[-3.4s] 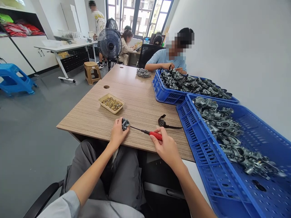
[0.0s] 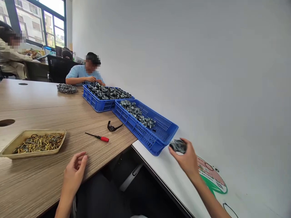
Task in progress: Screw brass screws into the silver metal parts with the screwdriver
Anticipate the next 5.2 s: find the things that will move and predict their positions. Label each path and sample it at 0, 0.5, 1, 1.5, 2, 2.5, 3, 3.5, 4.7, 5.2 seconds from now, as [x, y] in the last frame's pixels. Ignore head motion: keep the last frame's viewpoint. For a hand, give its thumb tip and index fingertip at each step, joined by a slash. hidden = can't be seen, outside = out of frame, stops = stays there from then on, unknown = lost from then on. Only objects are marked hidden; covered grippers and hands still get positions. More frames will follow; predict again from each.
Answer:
red-handled screwdriver: [98, 137] [98, 137] [98, 137] [98, 137] [98, 137] [98, 137] [98, 137] [98, 137] [97, 134] [107, 132]
silver metal part: hidden hidden hidden hidden hidden hidden [145, 118] [119, 116] [87, 147] [86, 144]
left hand: [88, 156]/[86, 153] [88, 154]/[86, 152] [88, 155]/[86, 153] [88, 155]/[85, 153] [88, 154]/[85, 153] [88, 154]/[85, 153] [86, 150]/[86, 149] [83, 149]/[85, 148] [94, 148]/[83, 143] [91, 147]/[84, 135]

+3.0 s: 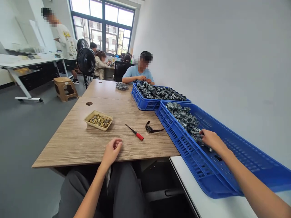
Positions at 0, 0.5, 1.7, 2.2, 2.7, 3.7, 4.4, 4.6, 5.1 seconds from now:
red-handled screwdriver: [135, 133] [135, 133] [134, 132] [143, 134] [146, 136] [138, 137] stops
silver metal part: [201, 137] [160, 122] [124, 140] stops
left hand: [122, 142]/[122, 141] [120, 140]/[122, 139] [129, 144]/[122, 135] [127, 142]/[124, 129] stops
right hand: [203, 137]/[198, 135] [166, 121]/[163, 119] [136, 136]/[137, 134] [149, 134]/[146, 133] [152, 135]/[150, 135] [143, 137]/[142, 134] stops

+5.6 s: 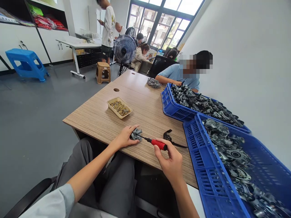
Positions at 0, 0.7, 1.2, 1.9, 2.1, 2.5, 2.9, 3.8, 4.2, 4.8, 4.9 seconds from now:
right hand: [156, 145]/[155, 140] [154, 144]/[154, 140] [155, 140]/[158, 141] [154, 143]/[153, 141] [154, 141]/[156, 139] [154, 142]/[155, 142] [151, 143]/[153, 139] [152, 142]/[155, 143] [151, 143]/[154, 137] stops

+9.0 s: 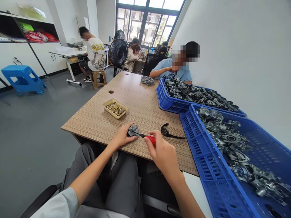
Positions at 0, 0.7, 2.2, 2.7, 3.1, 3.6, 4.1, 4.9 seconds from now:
right hand: [146, 137]/[149, 135] [149, 140]/[144, 138] [148, 141]/[143, 139] [146, 138]/[149, 138] [147, 140]/[145, 139] [148, 137]/[150, 135] [147, 139]/[146, 134] [147, 137]/[148, 133]

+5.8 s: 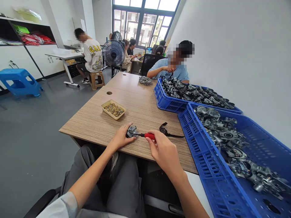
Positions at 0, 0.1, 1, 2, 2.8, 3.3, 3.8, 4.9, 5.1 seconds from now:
right hand: [148, 137]/[147, 134] [149, 137]/[148, 132] [148, 138]/[144, 135] [148, 140]/[143, 139] [145, 138]/[147, 134] [144, 139]/[144, 135] [145, 140]/[143, 137] [145, 138]/[145, 137] [145, 138]/[147, 138]

